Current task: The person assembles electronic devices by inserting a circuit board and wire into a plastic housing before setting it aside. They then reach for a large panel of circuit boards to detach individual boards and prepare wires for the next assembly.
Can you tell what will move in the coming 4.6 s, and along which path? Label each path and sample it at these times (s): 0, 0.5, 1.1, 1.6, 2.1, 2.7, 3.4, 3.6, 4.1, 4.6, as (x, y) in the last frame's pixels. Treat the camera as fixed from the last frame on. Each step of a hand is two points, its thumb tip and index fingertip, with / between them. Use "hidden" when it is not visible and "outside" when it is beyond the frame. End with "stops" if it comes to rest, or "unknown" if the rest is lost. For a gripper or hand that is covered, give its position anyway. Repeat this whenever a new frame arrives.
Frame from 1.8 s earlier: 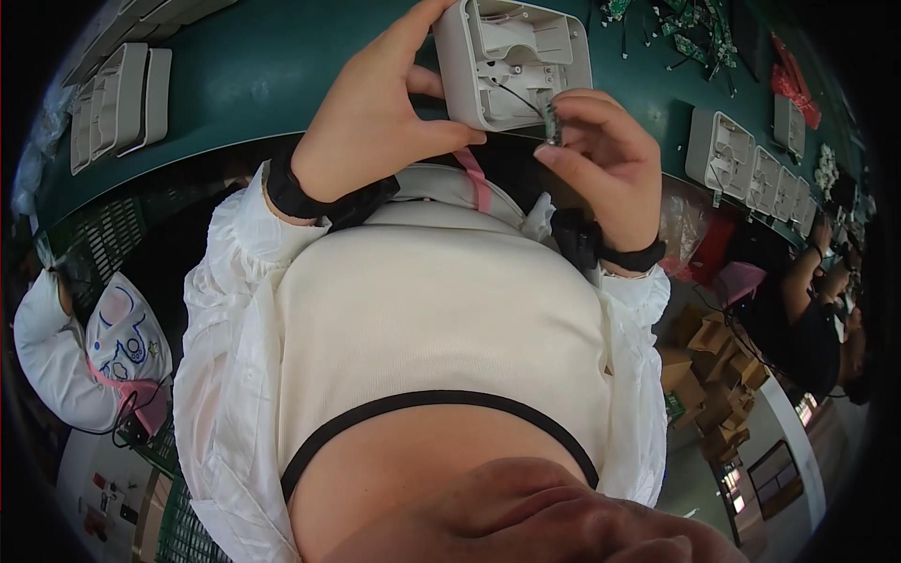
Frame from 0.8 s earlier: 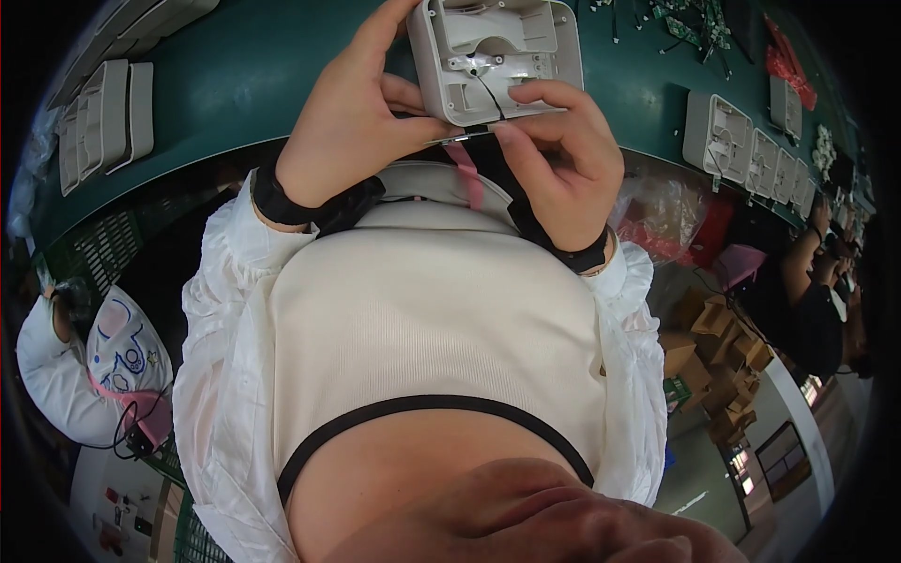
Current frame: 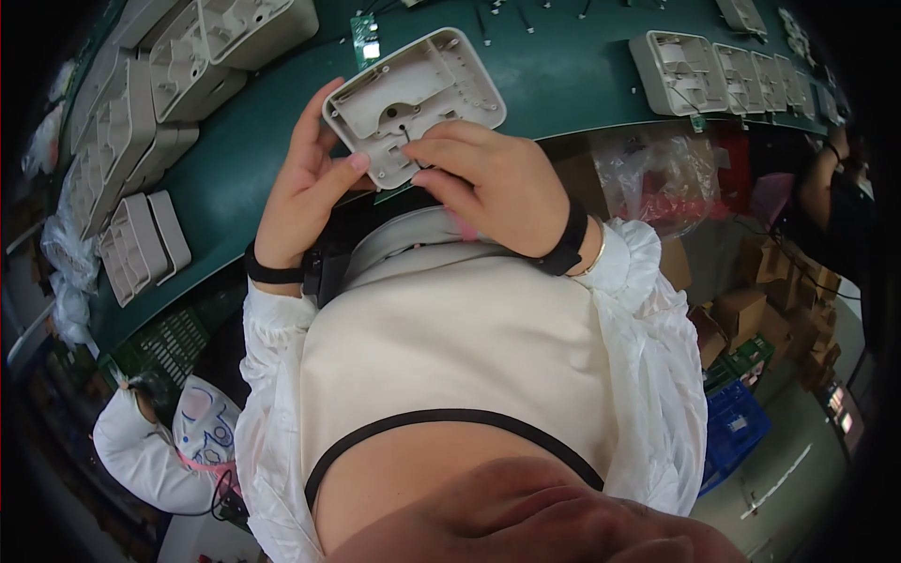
white plastic housing: (414, 107) (492, 87) (602, 60) stops
green circuit board with wire: (397, 190) hidden hidden hidden (600, 121) stops
white plastic housing: (141, 239) (141, 239) (141, 239) (138, 237) (191, 203) (277, 151) (280, 153) (283, 150) (300, 134) (321, 109)
green circuit board with wire: (366, 38) (366, 38) (366, 38) (366, 38) (371, 34) (392, 42) (422, 55) (393, 79) outside (692, 92)
left hand: (364, 157)/(339, 82) (420, 133)/(394, 55) (175, 210)/(141, 215) (156, 257)/(148, 260) (212, 257)/(200, 258) (287, 215)/(278, 213) (296, 206)/(225, 170) (297, 206)/(218, 169) (314, 201)/(240, 147) (321, 175)/(256, 112)
right hand: (429, 179)/(418, 159) (503, 161)/(502, 149) (615, 108)/(613, 98) (582, 110)/(580, 79) (396, 96)/(379, 60) (416, 126)/(407, 120) (427, 94)/(420, 74) (429, 69)/(416, 60) (509, 39)/(499, 26) (560, 112)/(557, 90)

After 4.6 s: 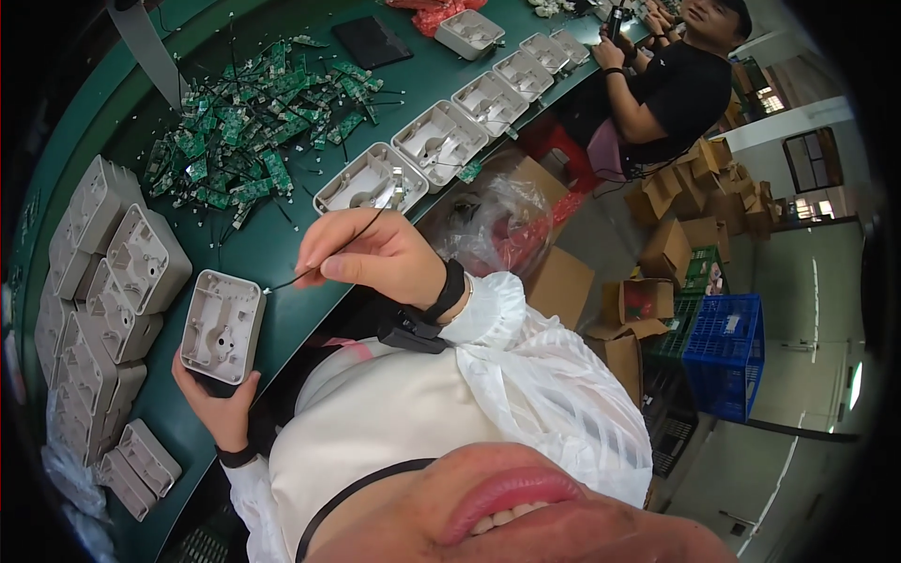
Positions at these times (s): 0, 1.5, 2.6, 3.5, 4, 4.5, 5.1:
white plastic housing: (222, 327) (224, 322) (228, 336) (228, 319) (224, 328) (223, 336) (221, 350)
green circuit board with wire: (397, 190) hidden (282, 292) (273, 319) (255, 299) (239, 324) (280, 346)
left hand: (246, 375)/(181, 343) (266, 369)/(182, 334) (277, 372)/(197, 337) (259, 372)/(185, 339) (257, 380)/(181, 344) (258, 382)/(184, 349) (270, 378)/(188, 348)
right hand: (328, 273)/(315, 265) (275, 296)/(262, 293) (256, 338)/(244, 336) (255, 369)/(229, 332) (246, 332)/(230, 265) (267, 315)/(243, 298) (298, 324)/(279, 331)

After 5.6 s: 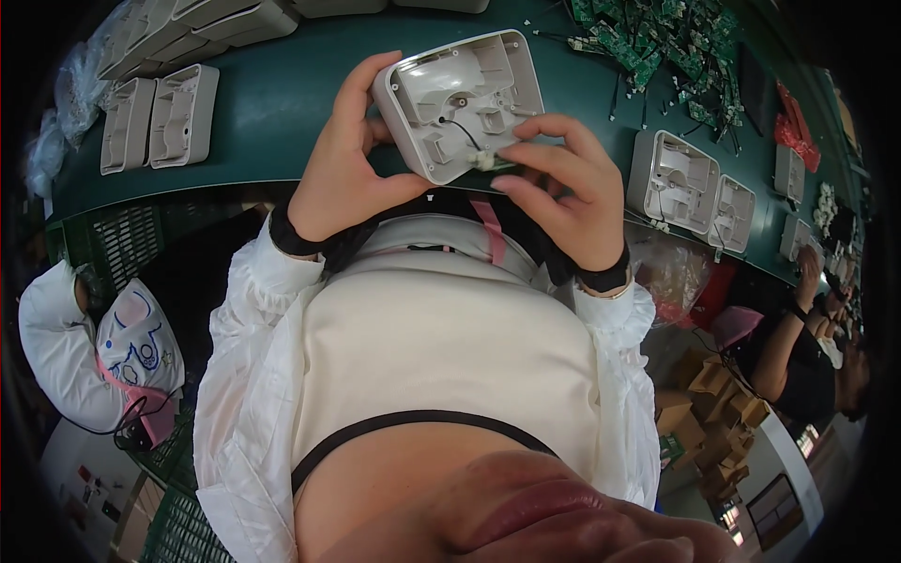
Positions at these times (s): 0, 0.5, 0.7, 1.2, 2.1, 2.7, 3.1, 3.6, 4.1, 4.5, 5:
white plastic housing: (676, 182) (676, 182) (676, 182) (676, 182) (676, 182) (714, 201) (760, 224) (776, 222) stops
green circuit board with wire: (660, 225) (660, 225) (660, 225) (660, 225) (686, 235) (700, 241) (750, 252) (761, 248) stops
white plastic housing: (460, 106) (458, 99) (459, 102) (476, 93) (617, 153) (645, 160) (726, 194) (737, 191) stops
green circuit board with wire: (493, 162) (477, 170) (472, 177) (465, 177) (591, 213) (627, 214) (713, 233) (727, 231) stops
white plastic housing: (732, 214) (732, 214) (732, 214) (732, 214) (732, 214) (750, 227) (775, 235) (790, 241) stops
left hand: (437, 179)/(397, 55) (433, 178)/(394, 52) (432, 178)/(396, 51) (413, 176)/(379, 57) (495, 173)/(511, 63) (550, 183)/(569, 78) (669, 202)/(684, 122) (669, 188)/(693, 122) (649, 170)/(664, 147) (649, 167)/(660, 147) unknown
right hand: (519, 178)/(507, 155) (495, 185)/(497, 162) (488, 185)/(495, 159) (457, 164)/(454, 147) (608, 202)/(624, 188) (715, 210)/(715, 215) (754, 221)/(753, 225) (775, 249)/(770, 248) (752, 237)/(744, 237) (745, 245)/(733, 247) (746, 248)/(732, 249)

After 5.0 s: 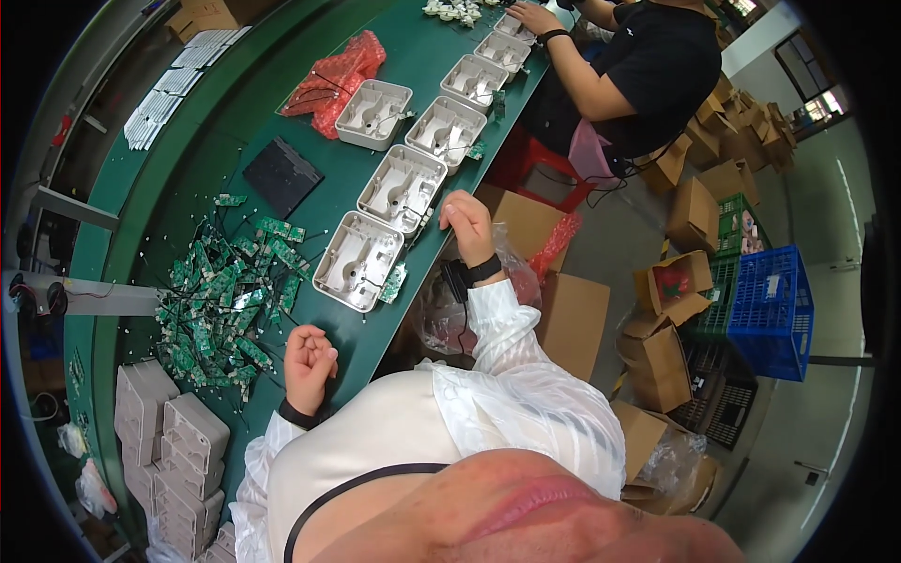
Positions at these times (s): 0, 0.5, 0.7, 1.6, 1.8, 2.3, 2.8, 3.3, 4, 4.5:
white plastic housing: (239, 548) (239, 548) (239, 548) (240, 546) (245, 542) (255, 535) (272, 480) (273, 470) (277, 474) (276, 482)

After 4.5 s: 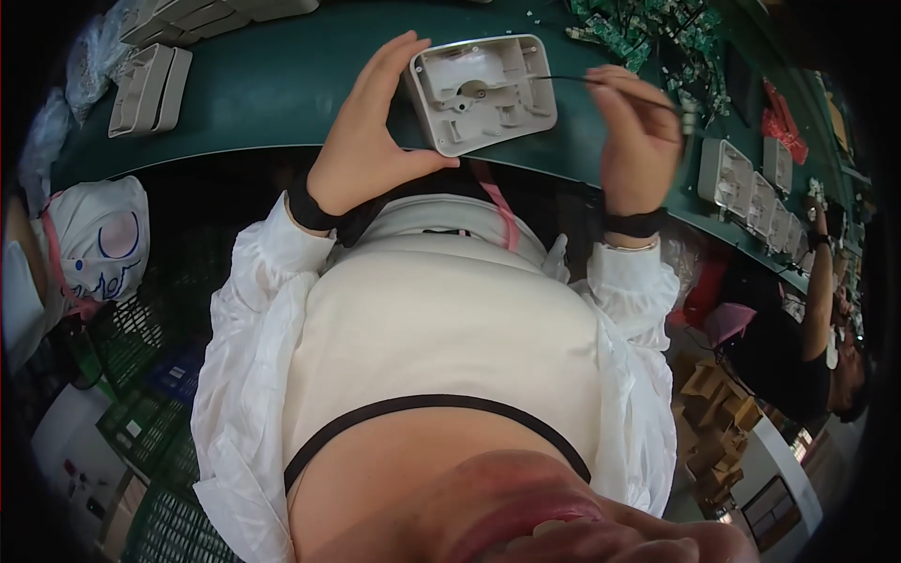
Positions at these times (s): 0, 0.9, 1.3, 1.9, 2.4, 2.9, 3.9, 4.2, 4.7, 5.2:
white plastic housing: (483, 93) (483, 101) (485, 106) (484, 98) (475, 104) (472, 107) (469, 98) (472, 93) (460, 93) (464, 95)
green circuit board with wire: (690, 124) (595, 180) (589, 193) (593, 181) (575, 187) (557, 171) (491, 149) (478, 168) (465, 158) (474, 163)
left hand: (451, 157)/(428, 42) (462, 174)/(439, 51) (461, 179)/(439, 44) (458, 176)/(440, 42) (450, 178)/(431, 52) (446, 179)/(432, 47) (443, 170)/(426, 46) (442, 175)/(416, 43) (437, 160)/(415, 43) (441, 169)/(420, 60)
right hand: (601, 93)/(609, 78) (505, 131)/(503, 124) (505, 131)/(507, 123) (506, 128)/(509, 122) (485, 141)/(490, 131) (475, 152)/(474, 121) (512, 168)/(494, 142) (506, 180)/(486, 160) (490, 162)/(479, 151) (486, 154)/(489, 153)

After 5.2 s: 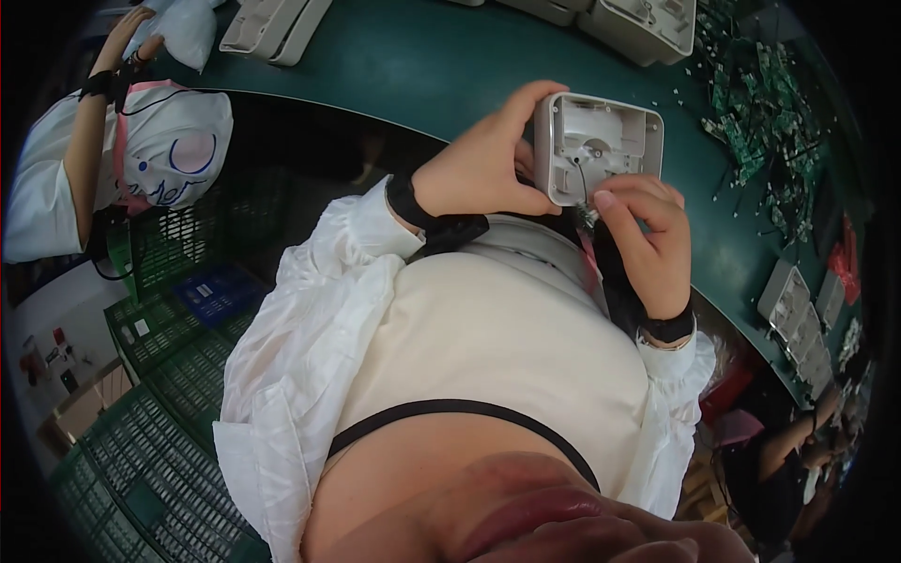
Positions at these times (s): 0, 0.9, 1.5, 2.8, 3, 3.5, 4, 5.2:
white plastic housing: (598, 149) (606, 153) (749, 255) (761, 262) stops
green circuit board with wire: (587, 218) (593, 232) hidden (744, 306) stops
white plastic housing: (263, 24) (263, 24) (263, 24) (259, 45) (424, 95) (573, 155) (565, 161) (574, 175)
green circuit board with wire: hidden hidden hidden hidden hidden (692, 171) (686, 166) (626, 143)
left hand: (551, 209)/(562, 93) (571, 214)/(582, 89) (557, 188)/(595, 112) (280, 84)/(181, 90) (404, 158)/(286, 63) (530, 198)/(511, 65) (535, 201)/(533, 89) (561, 227)/(542, 89)
right hand: (599, 211)/(600, 211) (579, 228)/(594, 212) (720, 292)/(728, 288) (692, 118)/(701, 96) (687, 143)/(692, 115) (710, 228)/(707, 209) (631, 191)/(634, 178) (578, 186)/(576, 174)

